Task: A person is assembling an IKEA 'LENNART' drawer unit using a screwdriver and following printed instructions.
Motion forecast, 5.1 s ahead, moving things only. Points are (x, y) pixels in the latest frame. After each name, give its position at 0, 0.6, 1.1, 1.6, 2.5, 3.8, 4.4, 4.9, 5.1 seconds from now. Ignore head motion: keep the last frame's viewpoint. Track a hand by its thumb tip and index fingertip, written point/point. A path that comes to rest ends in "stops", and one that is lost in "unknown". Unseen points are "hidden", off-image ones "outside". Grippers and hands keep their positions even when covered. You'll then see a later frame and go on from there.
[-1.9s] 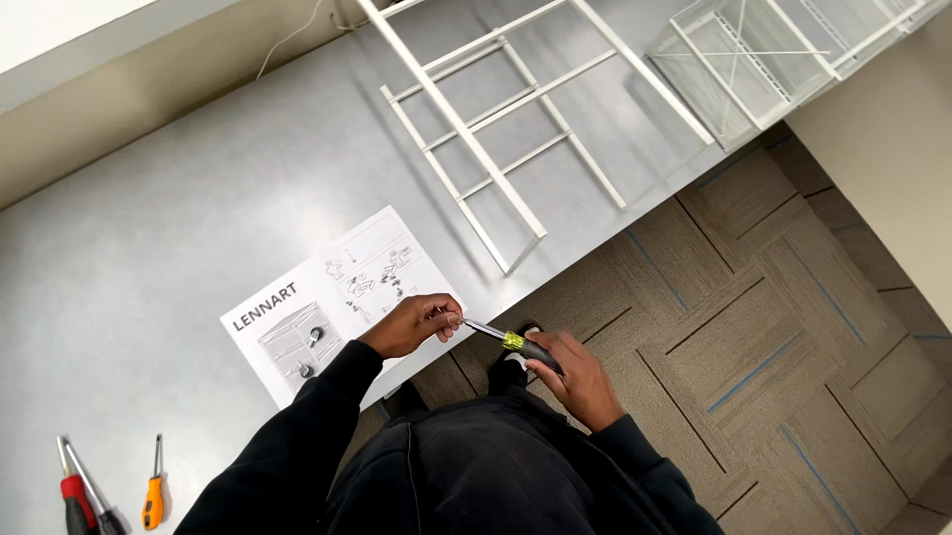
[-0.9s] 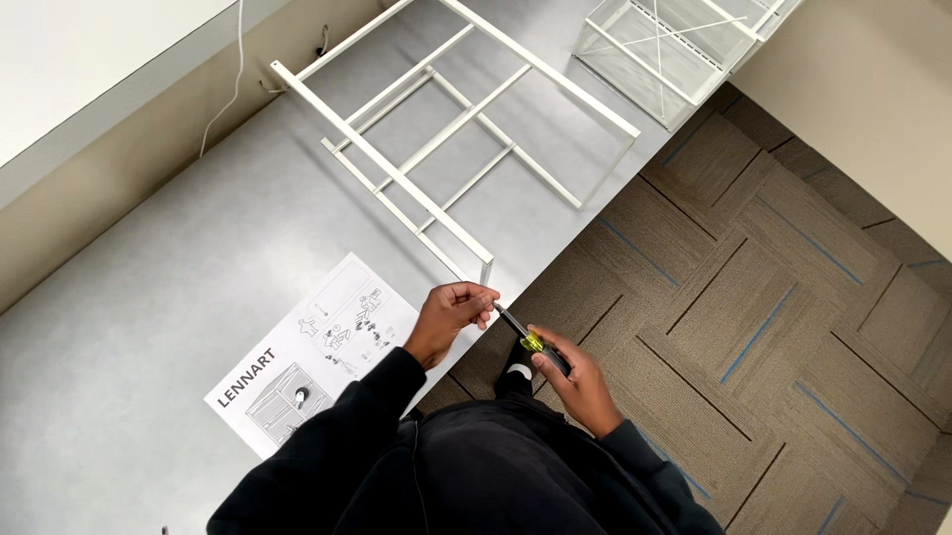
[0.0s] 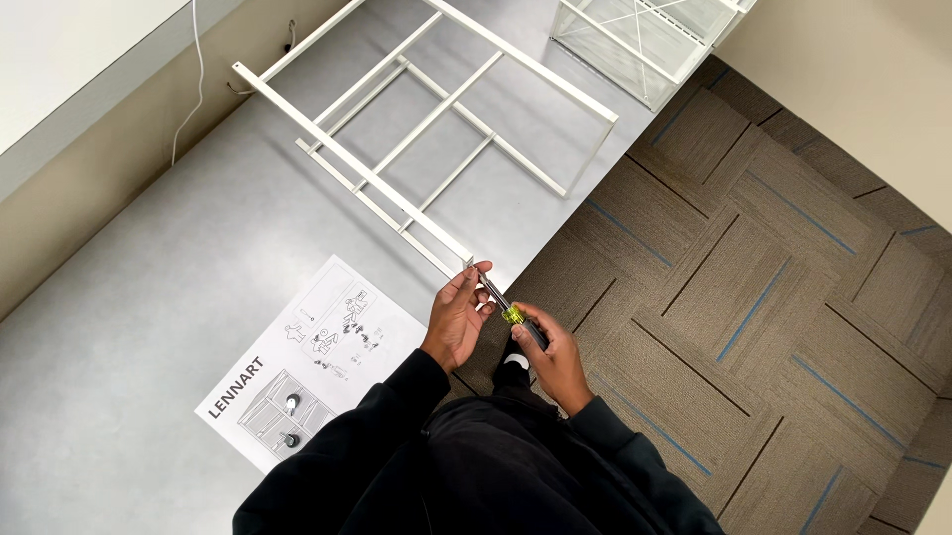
left hand: (476, 272)/(490, 264) (473, 266)/(487, 258) (473, 265)/(488, 257) (472, 267)/(485, 259) (470, 250)/(460, 233) stops
right hand: (518, 327)/(517, 303) (509, 321)/(516, 298) (508, 320)/(516, 297) (510, 319)/(517, 295) (508, 329)/(528, 311) (529, 322)/(524, 324) (529, 317)/(513, 333) (530, 316)/(511, 336) (518, 329)/(520, 328)

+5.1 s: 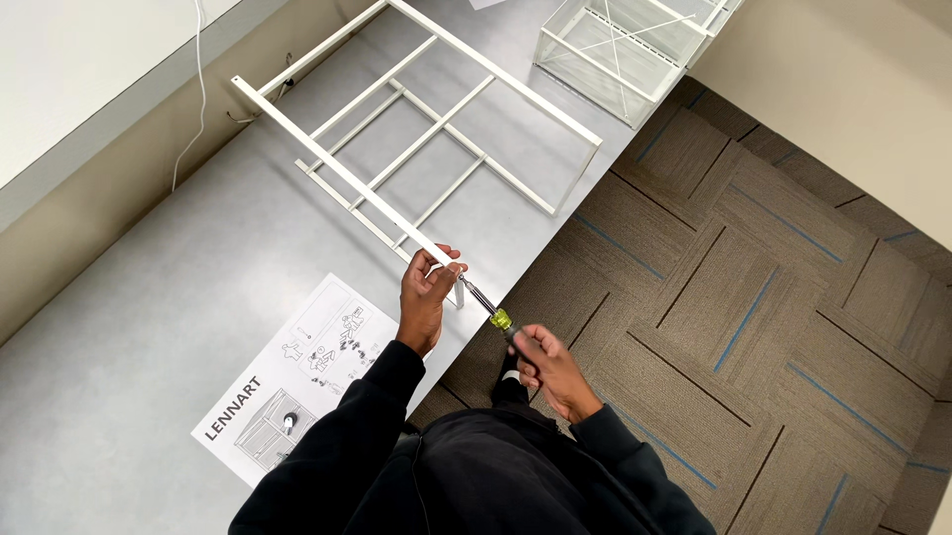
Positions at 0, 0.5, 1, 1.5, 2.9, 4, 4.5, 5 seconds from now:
right hand: (512, 337)/(514, 336) (515, 334)/(512, 339) (525, 326)/(510, 348) (513, 342)/(523, 338) (521, 329)/(503, 359) (527, 324)/(513, 344) (519, 337)/(511, 330) (503, 343)/(510, 324)

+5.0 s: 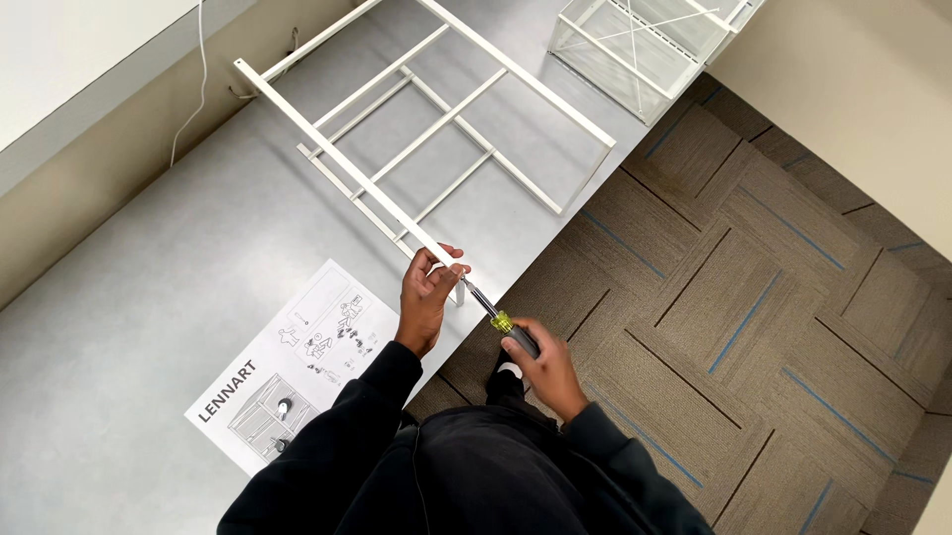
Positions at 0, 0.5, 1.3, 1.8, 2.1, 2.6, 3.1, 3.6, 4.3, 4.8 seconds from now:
screwdriver with black and yellow-green handle: (503, 322) (505, 322) (512, 378) (518, 411) (515, 434) (557, 378) (636, 307) (648, 264) (643, 223) (637, 203)
small metal screw: hidden hidden hidden hidden hidden hidden (584, 268) (603, 225) (613, 177) (600, 165)
left hand: (461, 267)/(452, 250) (462, 265)/(453, 250) (384, 349)/(388, 339) (387, 352)/(397, 338) (393, 350)/(397, 321) (489, 343)/(498, 351) (579, 263)/(575, 256) (602, 223)/(600, 218) (611, 172)/(603, 173) (601, 162)/(579, 160)
right hand: (503, 340)/(511, 320) (519, 330)/(501, 334) (514, 395)/(505, 385) (517, 431)/(517, 413) (515, 452)/(512, 433) (567, 396)/(560, 374) (637, 320)/(632, 308) (647, 281)/(646, 270) (648, 233)/(638, 229) (645, 212)/(635, 213)

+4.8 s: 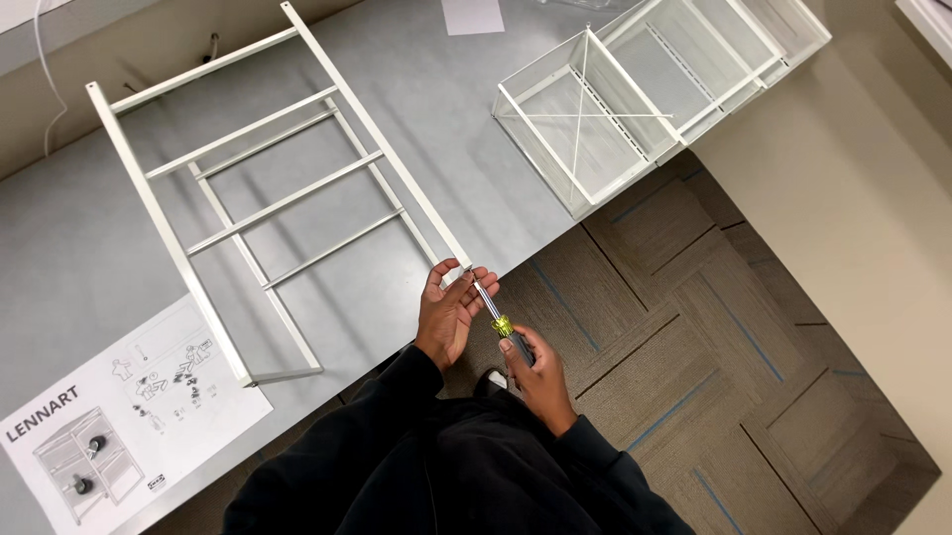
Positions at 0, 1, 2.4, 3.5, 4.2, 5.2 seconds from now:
screwdriver with black and yellow-green handle: (503, 325) (501, 312) stops
left hand: (471, 275)/(455, 263) (448, 243)/(454, 235) (474, 237)/(463, 228) stops
right hand: (504, 340)/(501, 332) (500, 328)/(501, 318) (515, 324)/(518, 328) (524, 310)/(501, 333) (516, 315)/(508, 326) (518, 319)/(510, 325)

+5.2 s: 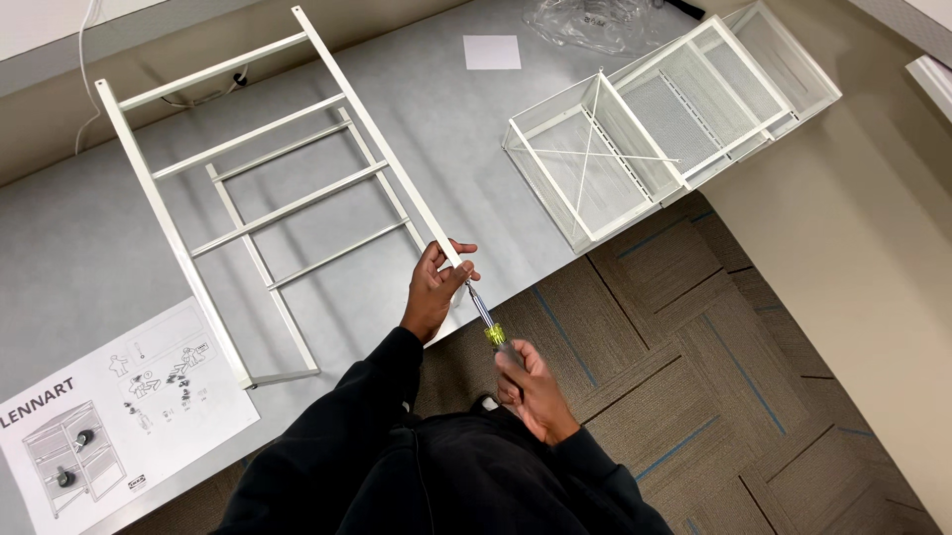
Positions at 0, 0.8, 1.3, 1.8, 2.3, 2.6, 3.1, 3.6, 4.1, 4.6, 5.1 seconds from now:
screwdriver with black and yellow-green handle: (495, 334) (492, 335) (492, 334) (490, 333) (486, 332) (492, 332) (492, 329) (490, 330) (494, 330) (493, 333) (497, 353)
left hand: (471, 263)/(462, 249) (470, 263)/(461, 249) (470, 261)/(461, 248) (470, 260)/(460, 247) (468, 260)/(459, 247) (470, 261)/(459, 248) (470, 261)/(460, 248) (472, 263)/(462, 249) (472, 262)/(461, 249) (472, 265)/(461, 252) (445, 296)/(439, 282)
right hand: (508, 348)/(500, 353) (511, 337)/(481, 351) (513, 336)/(473, 346) (507, 338)/(477, 339) (499, 342)/(491, 331) (479, 352)/(495, 333) (485, 342)/(490, 331) (502, 333)/(478, 336) (504, 326)/(482, 335) (496, 333)/(478, 341) (485, 364)/(487, 370)

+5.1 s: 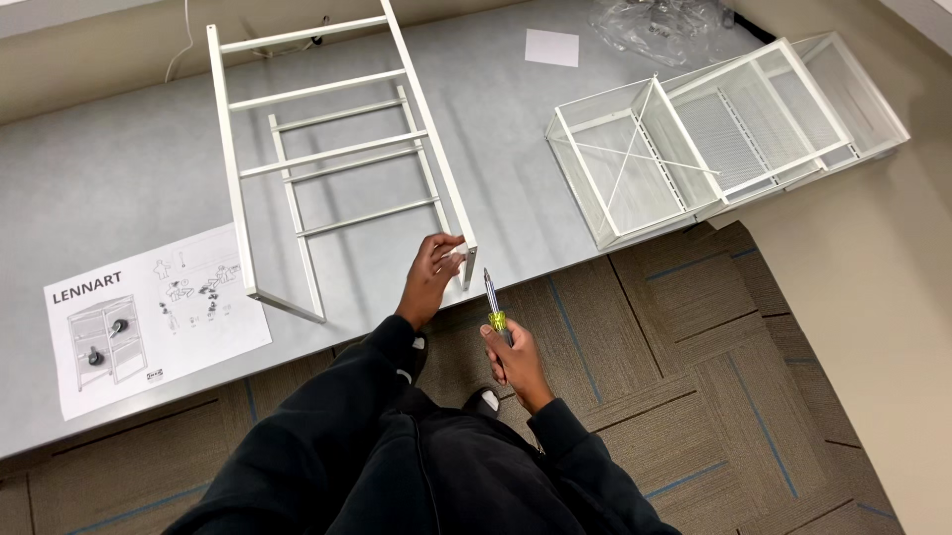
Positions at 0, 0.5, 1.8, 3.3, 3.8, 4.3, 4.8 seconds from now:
screwdriver with black and yellow-green handle: (497, 320) (439, 341) (365, 216) (478, 271) (488, 288) (468, 321) (409, 348)
white metal drawer unit frame: (341, 160) (341, 160) (374, 169) (322, 165) (354, 164) (356, 161) (363, 157)
left hand: (457, 254)/(455, 242) (363, 361)/(362, 351) (265, 270)/(283, 292) (426, 187)/(427, 192) (471, 193)/(471, 198) (412, 255)/(430, 240) (213, 330)/(219, 330)
right hand: (483, 326)/(484, 334) (418, 342)/(422, 366) (320, 241)/(343, 196) (463, 264)/(463, 275) (479, 281)/(474, 286) (458, 312)/(460, 326) (397, 356)/(408, 362)

